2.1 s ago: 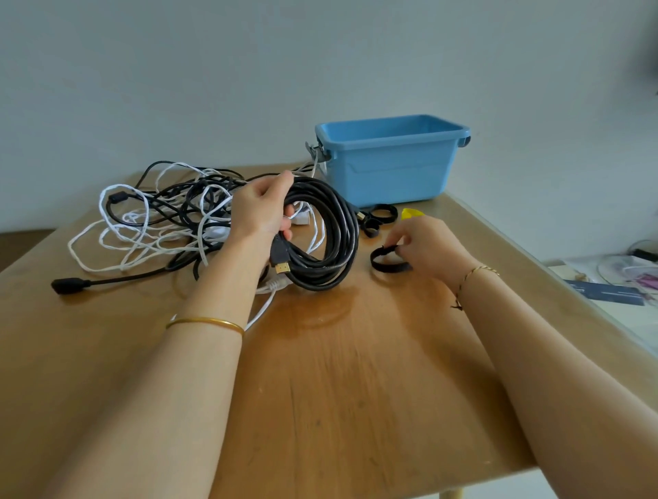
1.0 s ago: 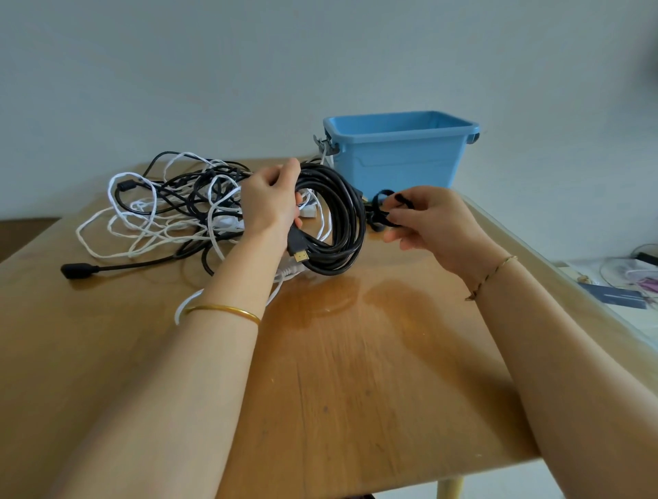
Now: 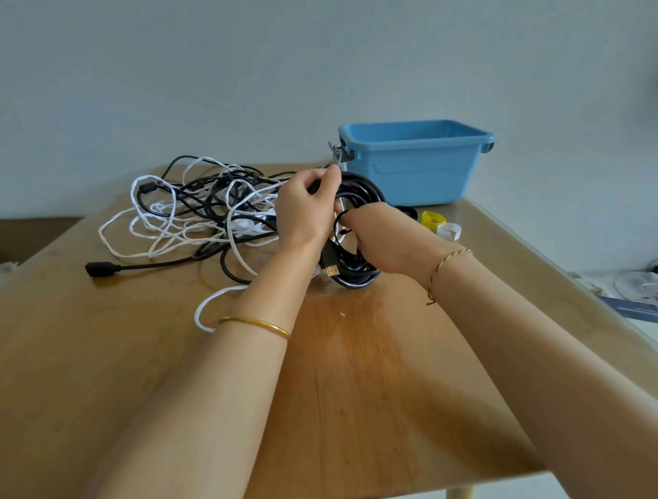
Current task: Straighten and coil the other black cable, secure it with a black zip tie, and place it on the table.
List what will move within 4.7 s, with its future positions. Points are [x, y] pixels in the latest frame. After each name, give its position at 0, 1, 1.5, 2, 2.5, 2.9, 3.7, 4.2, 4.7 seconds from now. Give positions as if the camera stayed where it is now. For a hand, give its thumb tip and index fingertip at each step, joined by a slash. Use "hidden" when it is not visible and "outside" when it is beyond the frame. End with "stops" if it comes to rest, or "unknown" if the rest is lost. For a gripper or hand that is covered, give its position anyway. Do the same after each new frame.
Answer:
thick black coiled HDMI cable: [350, 228] [349, 236] [351, 235] [356, 234] [360, 235] [366, 235] [371, 232] [355, 238] [360, 237]
black cable tie strap: [342, 220] [354, 212] [356, 214] [356, 207] [356, 200] [368, 182] [377, 169] [362, 168] [365, 168]
left hand: [334, 165]/[340, 186] [338, 164]/[343, 180] [339, 167]/[345, 181] [344, 168]/[348, 177] [353, 166]/[341, 152] [356, 167]/[337, 152] [356, 172]/[356, 168] [343, 156]/[350, 193] [349, 216]/[352, 180]
right hand: [361, 234]/[349, 234] [348, 213]/[348, 208] [365, 218]/[358, 215] [372, 198]/[376, 197] [363, 193]/[373, 191] [373, 174]/[387, 174] [370, 168]/[384, 162] [350, 162]/[360, 162] [354, 164]/[365, 162]

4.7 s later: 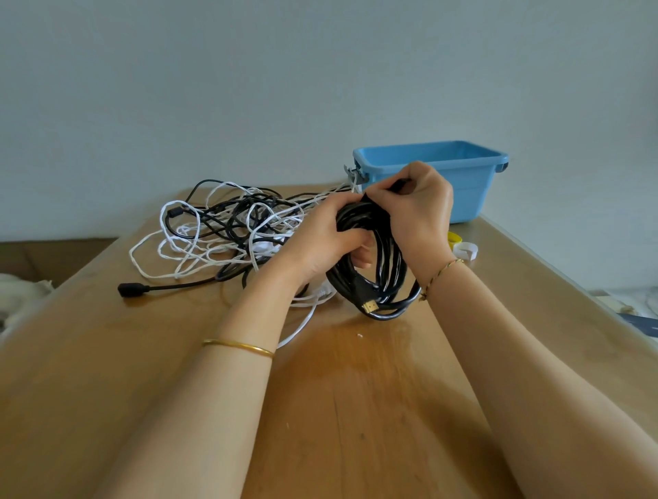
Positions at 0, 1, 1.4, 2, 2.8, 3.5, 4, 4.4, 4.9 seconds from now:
thick black coiled HDMI cable: [376, 259] [374, 274] [377, 273] [383, 272] [382, 269] [387, 267] [396, 262] [399, 264] [381, 262]
black cable tie strap: [380, 193] [373, 209] [380, 189] [390, 192] [373, 198] [350, 190] [383, 211] [385, 211] [359, 210]
left hand: [365, 239]/[368, 204] [357, 201]/[359, 230] [359, 205]/[359, 226] [362, 211]/[365, 226] [365, 208]/[374, 218] [370, 221]/[368, 223] [388, 227]/[366, 217] [391, 228]/[375, 215] [363, 217]/[349, 215]
right hand: [370, 190]/[381, 188] [357, 204]/[367, 205] [367, 187]/[367, 193] [383, 171]/[392, 197] [357, 168]/[365, 195] [341, 189]/[359, 209] [355, 201]/[357, 200] [365, 208]/[366, 209] [365, 212]/[356, 217]

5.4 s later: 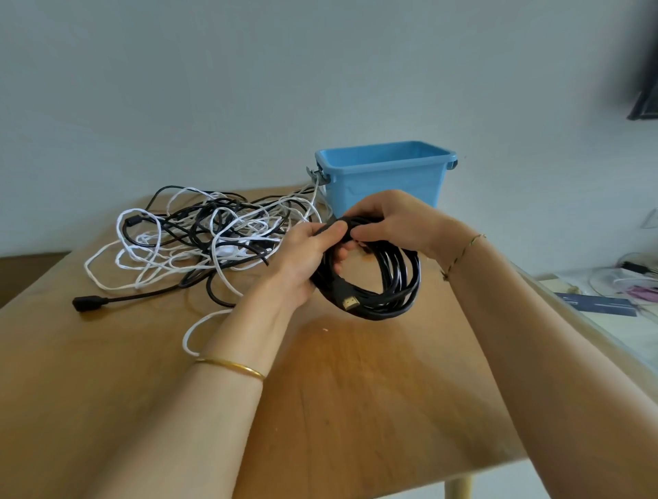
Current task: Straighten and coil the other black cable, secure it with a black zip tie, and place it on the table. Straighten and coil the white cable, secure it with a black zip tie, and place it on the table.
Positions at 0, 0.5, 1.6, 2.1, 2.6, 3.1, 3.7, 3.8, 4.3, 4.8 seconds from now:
thick black coiled HDMI cable: [370, 270] [420, 295] [450, 279] stops
black cable tie strap: [350, 226] [398, 264] hidden hidden hidden hidden hidden hidden hidden hidden
white power cable: [226, 245] [226, 245] [267, 280] [267, 255] [252, 239] [261, 238] [254, 235] [255, 238] [255, 254] [241, 245]
left hand: [344, 227]/[349, 237] [397, 252]/[391, 268] [228, 248]/[253, 236] [192, 229]/[187, 237] [210, 140]/[255, 196] [223, 174]/[240, 171] [200, 159]/[198, 171] [210, 153]/[213, 170] [192, 148]/[189, 133] [142, 148]/[136, 130]
right hand: [351, 233]/[337, 228] [403, 262]/[395, 266] [303, 264]/[290, 255] [272, 179]/[280, 180] [282, 140]/[285, 145] [268, 172]/[275, 164] [255, 141]/[246, 147] [268, 131]/[261, 136] [232, 205]/[229, 221] [211, 218]/[216, 229]

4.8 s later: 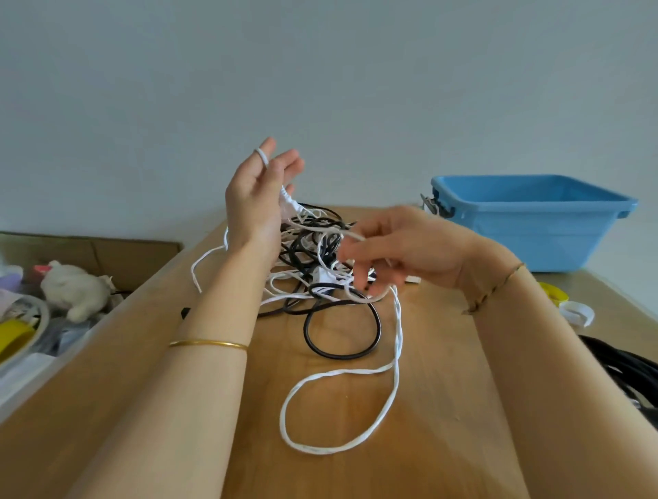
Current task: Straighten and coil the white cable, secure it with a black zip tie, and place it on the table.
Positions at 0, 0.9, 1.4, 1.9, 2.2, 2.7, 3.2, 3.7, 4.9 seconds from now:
white power cable: [375, 293] [381, 282] [324, 229] [317, 233] [315, 235] [355, 212] [325, 209] [333, 214] [240, 204]
left hand: [274, 165]/[271, 145] [316, 136]/[348, 138] [286, 167]/[286, 147] [301, 188]/[308, 193] [290, 188]/[299, 190] [360, 184]/[383, 207] [301, 140]/[332, 133] [296, 176]/[313, 188] [197, 183]/[211, 160]
right hand: [340, 253]/[340, 263] [343, 223]/[335, 241] [330, 240]/[346, 255] [351, 254]/[349, 254] [343, 245]/[340, 244] [379, 184]/[382, 194] [332, 244]/[334, 266] [342, 217]/[336, 237] [349, 242]/[353, 253]

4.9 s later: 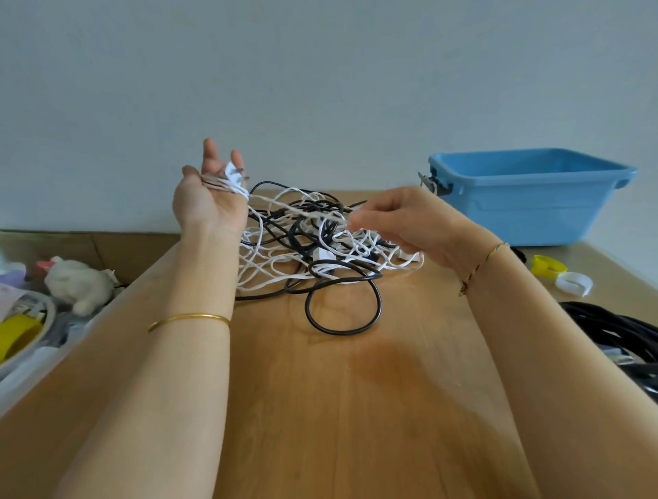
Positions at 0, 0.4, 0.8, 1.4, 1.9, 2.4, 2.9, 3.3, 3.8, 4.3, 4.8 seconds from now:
white power cable: [234, 185] [314, 179] [359, 206] [329, 209] [302, 168] [274, 195] [342, 212] [331, 168] [270, 152] [338, 187] [275, 169]
left hand: [191, 167]/[204, 143] [309, 158]/[321, 175] [377, 175]/[401, 220] [346, 176]/[368, 219] [296, 120]/[338, 124] [238, 160]/[268, 163] [353, 187]/[365, 224] [333, 123]/[382, 137] [267, 139]/[280, 156] [362, 149]/[389, 204] [246, 122]/[290, 118]
right hand: [345, 218]/[350, 230] [366, 133]/[376, 174] [421, 133]/[422, 178] [379, 169]/[378, 176] [376, 177]/[373, 214] [343, 258]/[351, 272] [469, 151]/[434, 129] [396, 201]/[381, 210] [337, 213]/[339, 222] [401, 123]/[403, 138] [350, 219]/[353, 242]

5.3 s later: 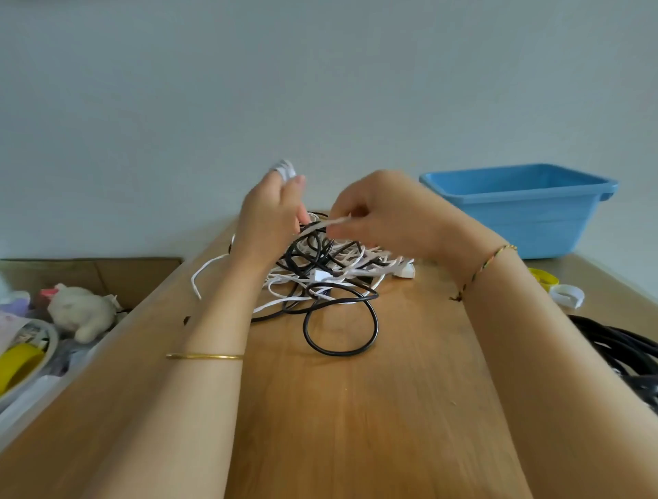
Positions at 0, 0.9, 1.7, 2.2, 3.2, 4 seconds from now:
white power cable: [285, 175] [257, 190] [292, 197] [266, 170] [245, 196] [329, 223]
left hand: [294, 170]/[304, 191] [228, 146]/[260, 140] [274, 153]/[312, 154] [276, 161]/[287, 178] [229, 155]/[231, 151] [344, 162]/[369, 230]
right hand: [328, 225]/[330, 233] [384, 247]/[386, 251] [345, 217]/[329, 229] [340, 256]/[355, 266] [362, 247]/[340, 243] [364, 182]/[363, 181]

